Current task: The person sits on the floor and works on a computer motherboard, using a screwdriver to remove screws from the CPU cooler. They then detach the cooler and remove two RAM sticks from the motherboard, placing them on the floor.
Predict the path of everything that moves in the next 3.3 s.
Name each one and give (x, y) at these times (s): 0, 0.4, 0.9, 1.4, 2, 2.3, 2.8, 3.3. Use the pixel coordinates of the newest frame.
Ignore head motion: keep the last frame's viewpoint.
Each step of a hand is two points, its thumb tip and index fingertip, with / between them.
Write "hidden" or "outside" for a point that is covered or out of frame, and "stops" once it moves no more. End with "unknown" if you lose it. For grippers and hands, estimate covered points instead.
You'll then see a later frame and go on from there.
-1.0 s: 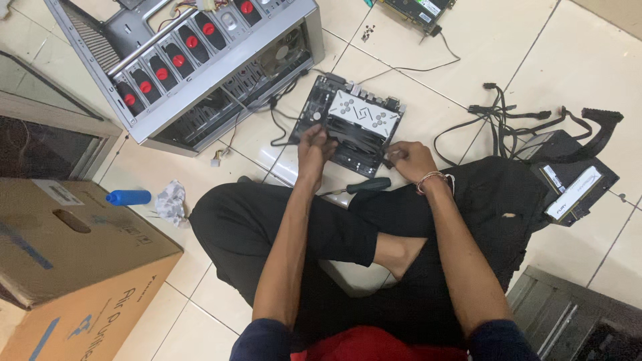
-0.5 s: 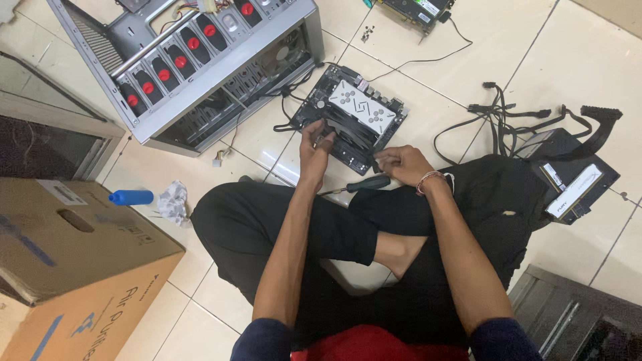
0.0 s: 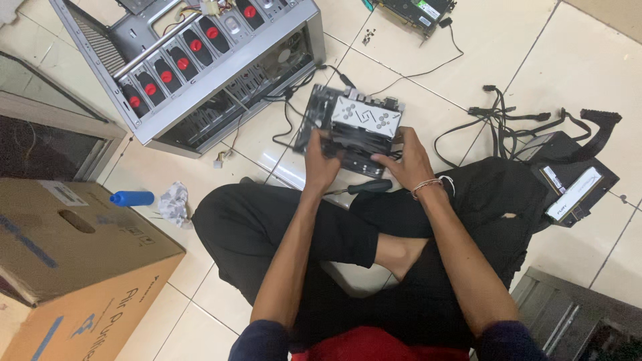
left hand: (345, 152)/(333, 138) (335, 141)/(336, 134) (333, 132)/(334, 127) stops
right hand: (373, 157)/(396, 134) (395, 150)/(401, 121) (404, 130)/(400, 122) (397, 125)/(394, 119) (402, 130)/(401, 125) (403, 130)/(404, 125) (402, 129)/(407, 127) (402, 134)/(404, 132)

